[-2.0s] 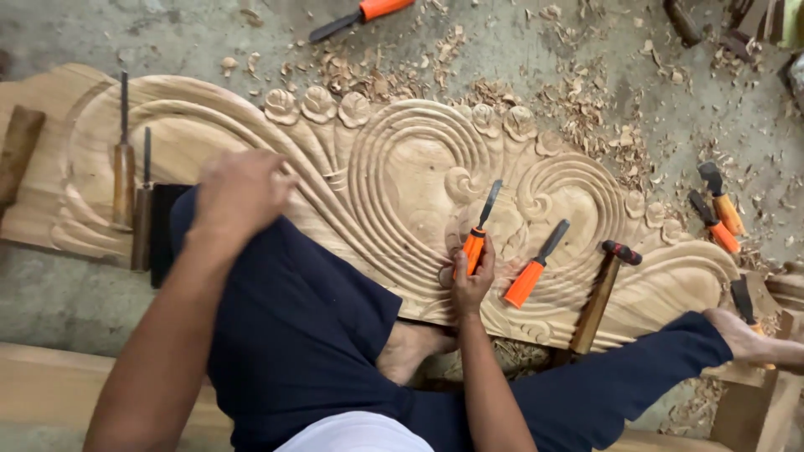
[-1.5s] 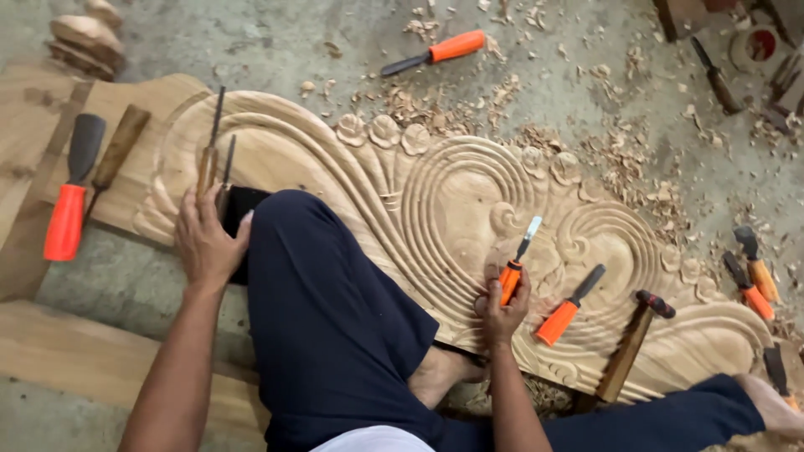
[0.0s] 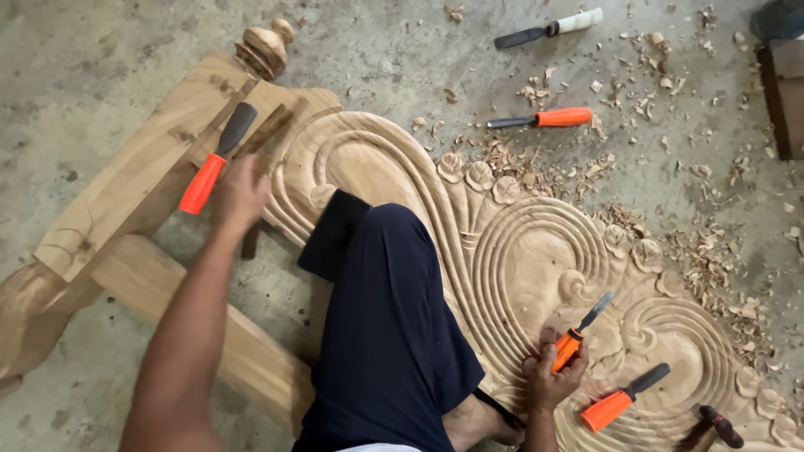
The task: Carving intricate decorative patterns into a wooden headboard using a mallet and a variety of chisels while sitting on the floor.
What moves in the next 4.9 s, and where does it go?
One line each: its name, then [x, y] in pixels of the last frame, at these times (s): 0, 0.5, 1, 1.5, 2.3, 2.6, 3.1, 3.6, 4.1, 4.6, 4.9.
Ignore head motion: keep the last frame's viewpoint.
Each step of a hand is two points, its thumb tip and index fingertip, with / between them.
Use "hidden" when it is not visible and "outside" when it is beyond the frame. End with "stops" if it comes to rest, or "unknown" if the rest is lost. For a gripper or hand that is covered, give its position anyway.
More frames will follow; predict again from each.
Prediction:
short orange-handled chisel: [574, 336] [574, 337] [572, 335] [572, 339] [587, 350] [597, 353] [615, 357] [634, 361] stops
long orange-handled gouge: [626, 397] [626, 397] [626, 397] [626, 397] [626, 397] [644, 393] outside outside outside outside [594, 301]
black smartphone: [333, 235] [333, 235] [333, 235] [333, 235] [348, 209] [521, 201] [680, 392] [698, 443] outside stops
long chisel with light wooden handle: [270, 151] [303, 151] [292, 147] stops
thin chisel with dark wooden handle: [254, 229] [254, 229] [299, 180] [323, 154] [301, 202] [301, 202] [301, 202] [301, 202] [301, 202] [301, 202] [307, 177]
left hand: [266, 174]/[252, 152] [305, 171]/[291, 150] [327, 185]/[329, 168] [323, 185]/[329, 183] [373, 231]/[341, 181] [548, 252]/[545, 181] [704, 434]/[726, 384] outside/[770, 435] [587, 421]/[592, 414] [418, 239]/[420, 228] [322, 196]/[320, 182]
right hand: [554, 346]/[582, 339] [552, 345]/[581, 339] [553, 344]/[581, 338] [553, 345]/[582, 339] [574, 357]/[602, 358] [635, 391]/[657, 393] outside outside outside outside [569, 308]/[579, 303]

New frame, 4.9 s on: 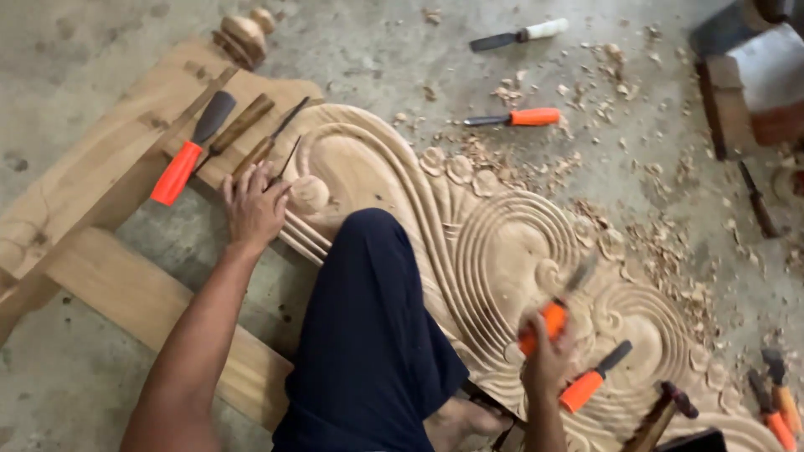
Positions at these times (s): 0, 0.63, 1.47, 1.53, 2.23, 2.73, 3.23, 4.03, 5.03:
long orange-handled gouge: [558, 308] [363, 186] [366, 164] [362, 161] [246, 177] [265, 206] [237, 188] [228, 171] [503, 233]
long chisel with light wooden handle: [268, 142] [268, 142] [268, 142] [268, 142] [268, 142] [268, 142] [268, 142] [243, 119] [240, 114]
thin chisel with dark wooden handle: [273, 183] [208, 107] [208, 107] [208, 107] [208, 107] [208, 107] [208, 107] [236, 115] [238, 154]
chisel with thick brown wooden handle: [236, 128] [236, 128] [236, 128] [236, 128] [236, 128] [236, 128] [236, 128] [229, 115] [224, 111]
left hand: [289, 203]/[287, 189] [333, 167]/[346, 175] [323, 168]/[327, 168] [329, 164]/[325, 158] [241, 138]/[244, 145] [278, 168]/[271, 171] [228, 141]/[237, 150] [235, 160]/[211, 136] [324, 159]/[318, 122]
right hand: [538, 316]/[547, 311] [351, 170]/[348, 157] [342, 142]/[338, 138] [346, 147]/[343, 138] [322, 188]/[314, 170] [249, 201]/[219, 181] [282, 168]/[268, 145] [325, 168]/[299, 153] [490, 253]/[493, 236]

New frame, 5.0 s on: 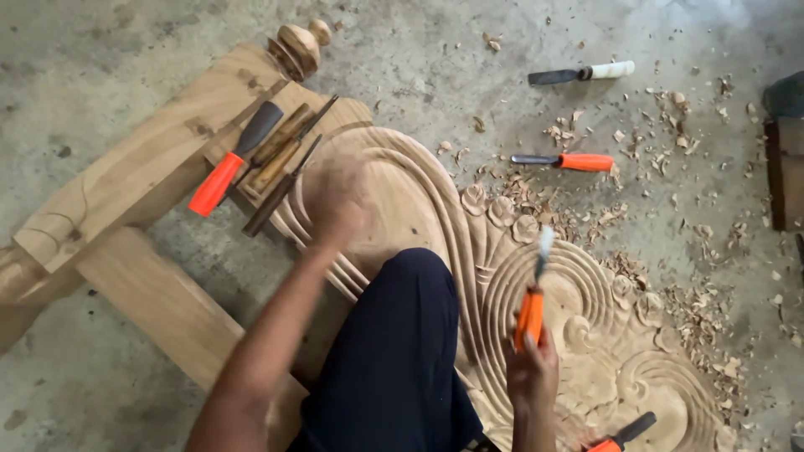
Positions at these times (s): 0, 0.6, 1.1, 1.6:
long orange-handled gouge: [534, 295] [580, 369] [576, 367] [589, 371]
long chisel with light wooden handle: [293, 144] [315, 127] [334, 130] [334, 130]
thin chisel with dark wooden handle: [284, 186] [302, 156] [318, 168] [318, 168]
chisel with thick brown wooden handle: [278, 139] [310, 116] [324, 122] [324, 122]
left hand: [371, 201]/[372, 164] [303, 162]/[281, 126] [390, 215]/[374, 181] [410, 233]/[396, 197]
right hand: [527, 332]/[531, 310] [554, 392]/[573, 383] [551, 385]/[573, 388] [565, 387]/[582, 385]

